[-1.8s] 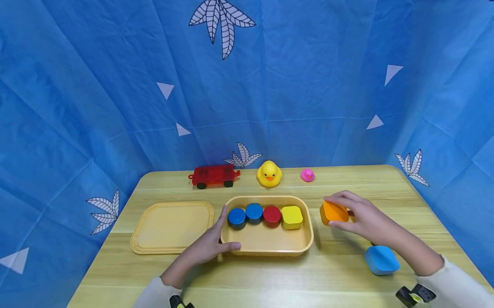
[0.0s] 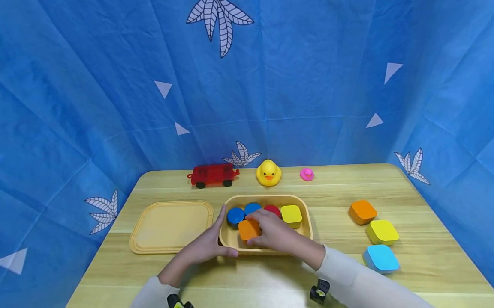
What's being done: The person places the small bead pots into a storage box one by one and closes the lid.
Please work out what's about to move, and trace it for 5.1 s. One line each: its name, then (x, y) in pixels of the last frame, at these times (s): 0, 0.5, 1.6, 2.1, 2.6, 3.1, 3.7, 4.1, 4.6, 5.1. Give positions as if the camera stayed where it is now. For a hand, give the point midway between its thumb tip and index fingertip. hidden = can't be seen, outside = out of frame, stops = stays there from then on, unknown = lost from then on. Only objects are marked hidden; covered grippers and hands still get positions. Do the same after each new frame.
orange square bead pot: (249, 230) (240, 234) (235, 236) stops
orange square bead pot: (363, 212) (363, 212) (363, 212) (363, 212) (363, 212) (363, 212) (363, 212) (361, 212) (360, 210) (350, 205)
right hand: (247, 229) (240, 233) (242, 234) (257, 226) (280, 223) (317, 213) (351, 207) (358, 207) (356, 205) (343, 200)

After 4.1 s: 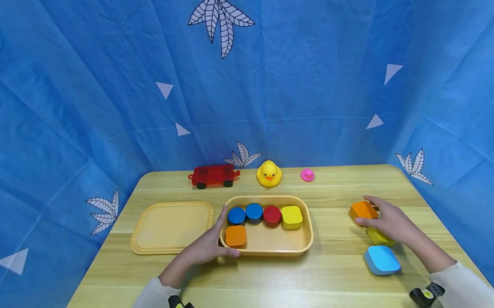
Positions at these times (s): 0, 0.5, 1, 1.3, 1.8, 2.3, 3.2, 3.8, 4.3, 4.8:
orange square bead pot: (362, 212) (361, 211) (351, 205) (334, 205) (302, 208) (275, 221) (256, 235) stops
right hand: (359, 207) (357, 206) (344, 200) (330, 202) (299, 206) (275, 220) (258, 233) (258, 231) (267, 230) (290, 226)

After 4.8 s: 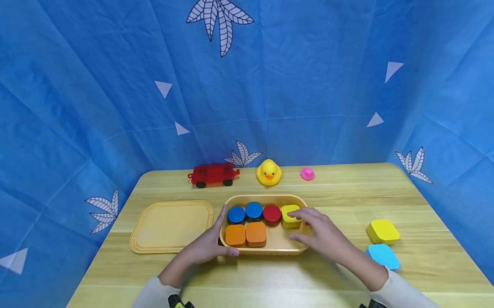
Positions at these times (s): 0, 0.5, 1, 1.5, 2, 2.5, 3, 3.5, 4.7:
yellow square bead pot: (383, 232) (383, 232) (383, 232) (382, 231) (379, 226) (355, 216) (324, 213) (299, 219) (275, 235)
right hand: (290, 225) (328, 219) (365, 217) (374, 221) (374, 219) (351, 213) (321, 209) (297, 217) (275, 234)

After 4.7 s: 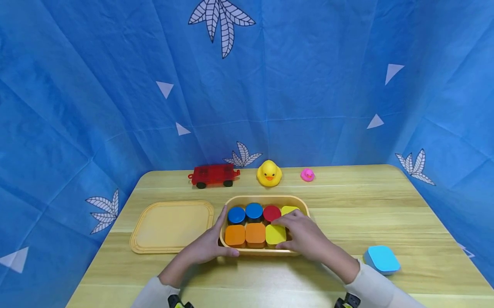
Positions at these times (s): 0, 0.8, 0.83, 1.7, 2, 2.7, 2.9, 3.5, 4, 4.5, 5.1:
light blue square bead pot: (382, 259) (382, 259) (382, 259) (382, 259) (382, 259) (379, 259) (377, 258) (347, 243) (325, 231) (305, 227) (299, 231)
right hand: (275, 234) (275, 232) (276, 232) (343, 229) (366, 237) (373, 253) (372, 252) (344, 241) (322, 226) (305, 224) (298, 229)

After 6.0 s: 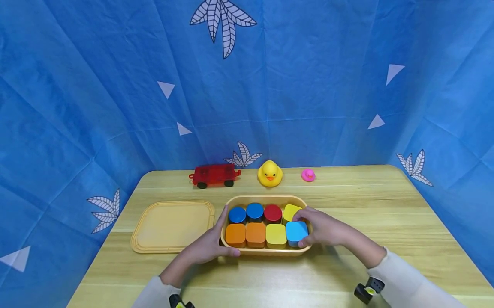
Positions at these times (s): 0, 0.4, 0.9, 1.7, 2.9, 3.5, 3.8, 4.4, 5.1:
right hand: (295, 234) (296, 235) (296, 234) (298, 224) (235, 226) (198, 238) stops

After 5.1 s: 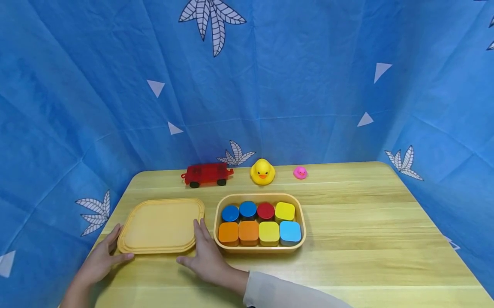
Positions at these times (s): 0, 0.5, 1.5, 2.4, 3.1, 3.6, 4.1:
beige storage box lid: (162, 226) (166, 213) (229, 195) (243, 191) (260, 216) (259, 220) (258, 221)
left hand: (131, 235) (131, 223) (194, 203) (197, 184) (223, 200) (223, 207) (224, 202)
right hand: (189, 236) (197, 227) (271, 204) (295, 188) (299, 190) (292, 196) (290, 196)

